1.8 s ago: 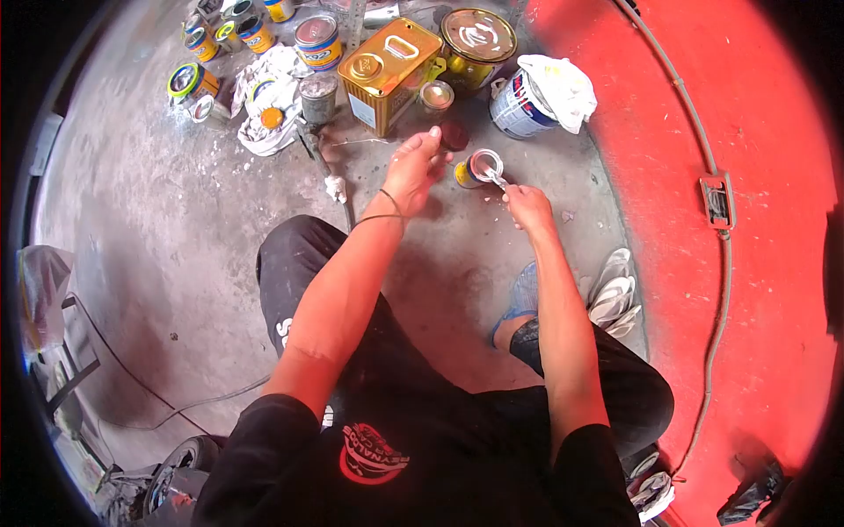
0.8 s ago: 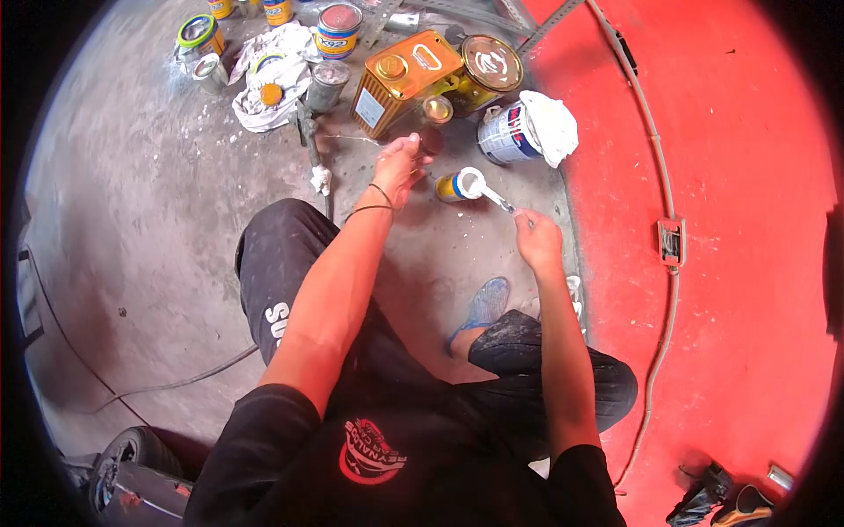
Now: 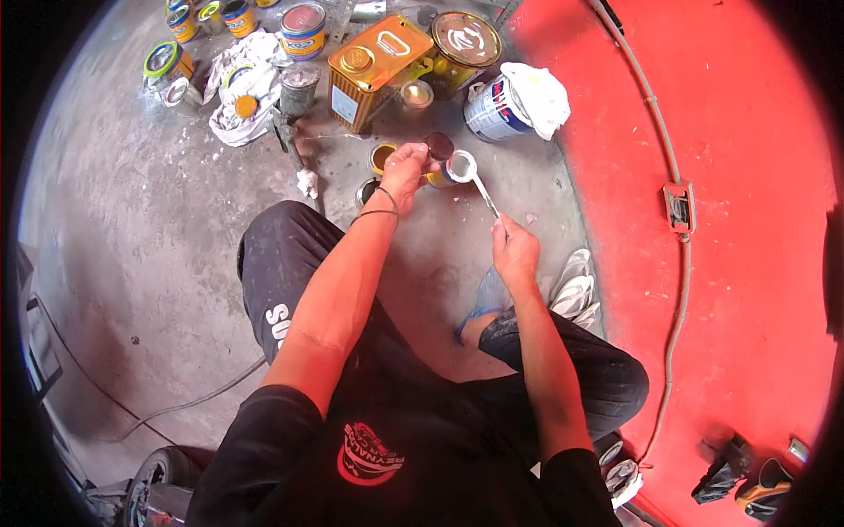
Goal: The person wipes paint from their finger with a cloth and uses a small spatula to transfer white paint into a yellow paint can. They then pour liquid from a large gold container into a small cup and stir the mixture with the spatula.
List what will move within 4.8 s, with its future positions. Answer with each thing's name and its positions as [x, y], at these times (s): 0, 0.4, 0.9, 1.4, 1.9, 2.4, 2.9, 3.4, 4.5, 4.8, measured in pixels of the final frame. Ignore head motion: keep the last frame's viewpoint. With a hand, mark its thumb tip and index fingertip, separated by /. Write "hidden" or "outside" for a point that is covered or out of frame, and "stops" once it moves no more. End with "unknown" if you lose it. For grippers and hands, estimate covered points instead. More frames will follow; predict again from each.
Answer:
small round lid with dark paint: [439, 146] [448, 162] [449, 161] [441, 155] [437, 147] [425, 148] [388, 163] [415, 165] [447, 158] [448, 162]
left hand: [425, 146]/[430, 150] [440, 160]/[442, 167] [443, 160]/[444, 166] [434, 153]/[437, 159] [426, 148]/[428, 153] [407, 147]/[412, 152] [371, 161]/[373, 168] [401, 162]/[404, 169] [432, 156]/[437, 162] [438, 156]/[442, 164]
right hand: [498, 223]/[500, 211] [493, 224]/[494, 215] [493, 221]/[494, 212] [492, 215]/[484, 212] [500, 213]/[496, 213] [491, 203]/[493, 192] [490, 196]/[493, 192] [491, 205]/[490, 205] [480, 213]/[479, 165] [482, 213]/[460, 165]

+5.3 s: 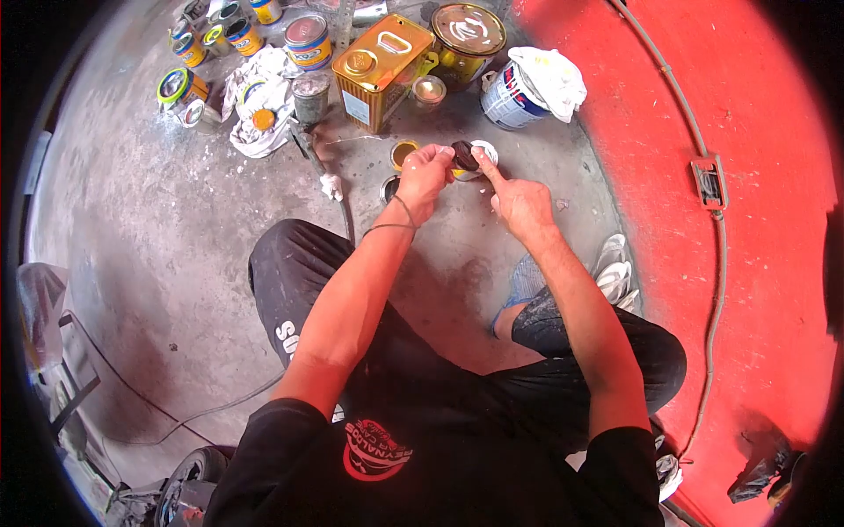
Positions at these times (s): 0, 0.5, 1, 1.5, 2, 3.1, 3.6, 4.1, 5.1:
small round lid with dark paint: [466, 155] [408, 190] [398, 184] [401, 182] [398, 192] stops
left hand: [452, 149]/[454, 159] [400, 191]/[395, 188] [403, 212]/[407, 202] [409, 206]/[407, 198] [487, 176]/[498, 197] [471, 180]/[478, 194] [467, 178]/[475, 191] [466, 178]/[474, 191] [472, 188]/[472, 202]
right hand: [502, 198]/[475, 151] [498, 187]/[490, 147] [512, 175]/[507, 156] [508, 170]/[508, 150] [493, 183]/[494, 161] [507, 177]/[491, 154] [506, 180]/[486, 155] [505, 179]/[487, 154] [621, 170]/[598, 141]

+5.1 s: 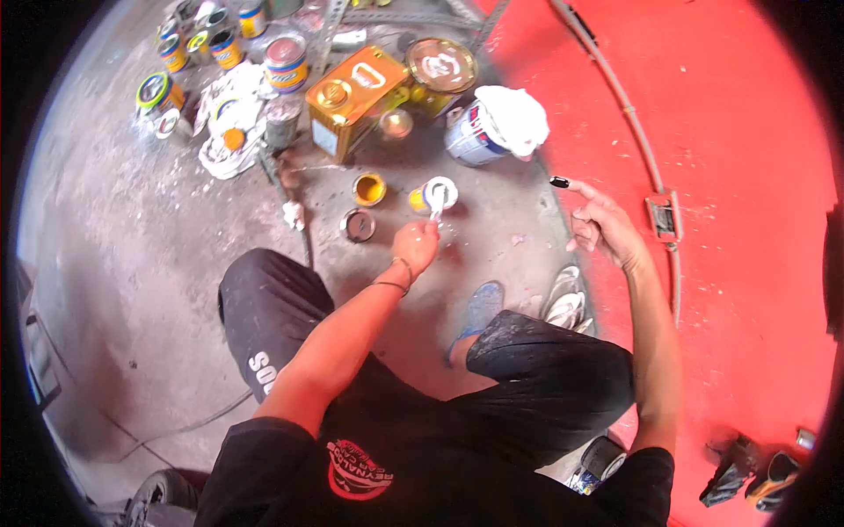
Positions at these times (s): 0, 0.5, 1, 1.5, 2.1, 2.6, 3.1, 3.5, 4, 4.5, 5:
paint-coated metal spatula: [437, 207] [436, 205] [436, 205] [436, 205] [443, 195] [421, 193] [388, 191] [345, 189] [401, 187] [445, 188] [445, 190]
left hand: [431, 224]/[430, 238] [430, 220]/[436, 236] [427, 219]/[434, 233] [428, 220]/[431, 235] [435, 194]/[433, 218] [406, 273]/[404, 267] [274, 358]/[255, 335] [223, 272]/[219, 267] [305, 285]/[303, 269] [396, 325]/[391, 308] [392, 325]/[384, 313]
right hand: [576, 212]/[555, 184] [516, 207]/[502, 180] [460, 217]/[451, 194] [501, 196]/[498, 170] [526, 154]/[526, 125] [267, 193]/[250, 156] [221, 167]/[213, 157] [226, 196]/[227, 194] [324, 226]/[315, 207] [445, 220]/[449, 202] [441, 212]/[447, 199]

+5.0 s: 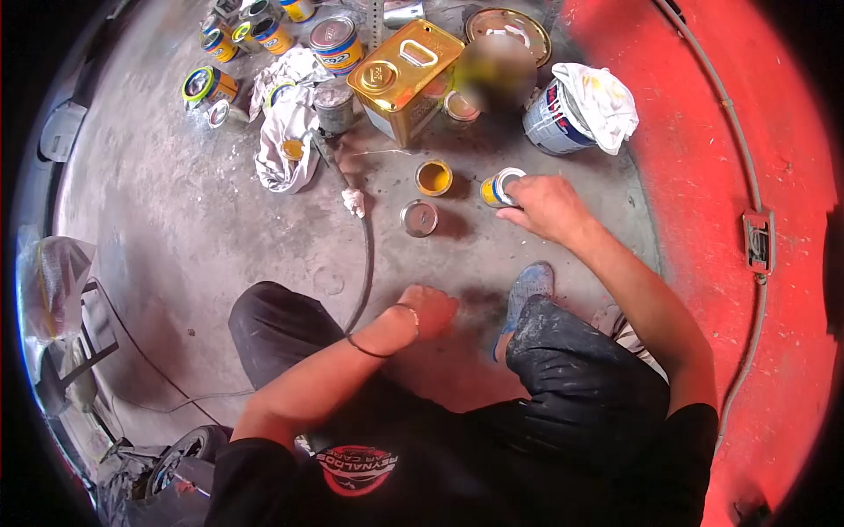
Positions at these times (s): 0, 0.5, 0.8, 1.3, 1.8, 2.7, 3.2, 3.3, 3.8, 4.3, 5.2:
paint-coated metal spatula: [508, 191] [516, 187] [516, 185] [515, 184] [516, 185] [521, 186] [530, 191] [535, 193] [544, 198] [507, 181] [507, 184]
left hand: [446, 330]/[440, 315] [433, 320]/[423, 306] [439, 321]/[428, 307] [439, 321]/[427, 307] [440, 320]/[426, 308] [440, 322]/[425, 310] [443, 326]/[429, 311] [444, 327]/[430, 312] [440, 326]/[429, 315] [482, 342]/[484, 330] [468, 335]/[470, 324]
right hand: [510, 212]/[518, 196] [525, 192]/[531, 185] [521, 191]/[529, 186] [522, 191]/[530, 186] [522, 192]/[530, 186] [527, 186]/[535, 179] [552, 187]/[554, 192] [569, 188]/[567, 196] [581, 203]/[579, 207] [539, 174]/[538, 171] [528, 179]/[533, 173]

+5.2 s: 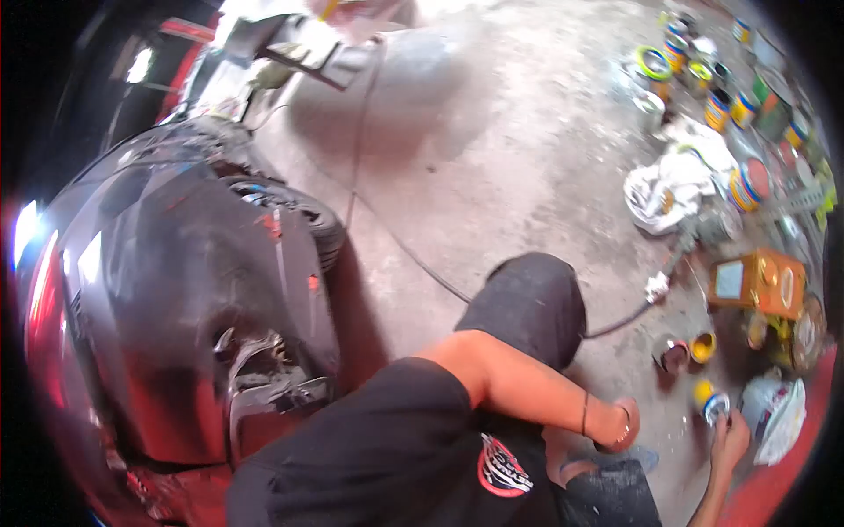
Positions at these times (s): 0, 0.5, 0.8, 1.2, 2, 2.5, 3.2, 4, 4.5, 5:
paint-coated metal spatula: [724, 412] [721, 409] [713, 412] [717, 413] [715, 414] [721, 414] [719, 412] [721, 432] [716, 415] [716, 415]
left hand: [596, 445]/[602, 440] [592, 439]/[597, 423] [592, 432]/[598, 416] stops
right hand: [724, 418]/[728, 417] [723, 419]/[728, 416] [717, 424]/[720, 424] [721, 423]/[722, 424] [718, 421]/[723, 420] [724, 422]/[728, 421] [724, 423]/[725, 424] [731, 461]/[726, 461] [741, 438]/[744, 426] [740, 437]/[745, 419]

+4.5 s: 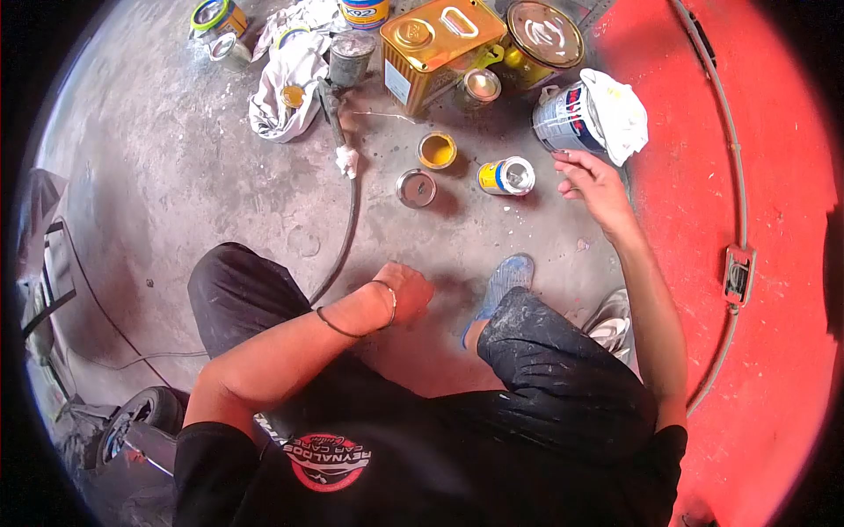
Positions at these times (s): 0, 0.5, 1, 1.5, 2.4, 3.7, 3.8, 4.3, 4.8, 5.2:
small round lid with dark paint: [418, 190] [418, 190] [418, 190] [420, 186] [397, 150] [393, 159] stops
small can of black paint: [415, 191] [415, 191] [415, 191] [419, 189] [395, 154] [391, 162] stops
small can of yellow paint: [437, 150] [437, 150] [437, 150] [437, 150] [437, 150] [470, 162] [477, 163] [469, 186] [464, 210] [462, 195]
left hand: [421, 316]/[410, 299] [419, 315]/[412, 297] [414, 272]/[406, 245] [439, 195]/[403, 156] [413, 168]/[389, 119] [469, 184]/[465, 140] [471, 185]/[475, 137] [472, 212]/[467, 158] [459, 234]/[460, 185] [458, 214]/[459, 170]
right hand: [565, 169]/[557, 158] [558, 172]/[540, 154] [555, 184]/[548, 162] [536, 155]/[529, 126] [568, 177]/[564, 149] [528, 183]/[534, 180] [531, 182]/[537, 180] [535, 184]/[539, 184] [532, 179]/[536, 178] [539, 180]/[539, 174]

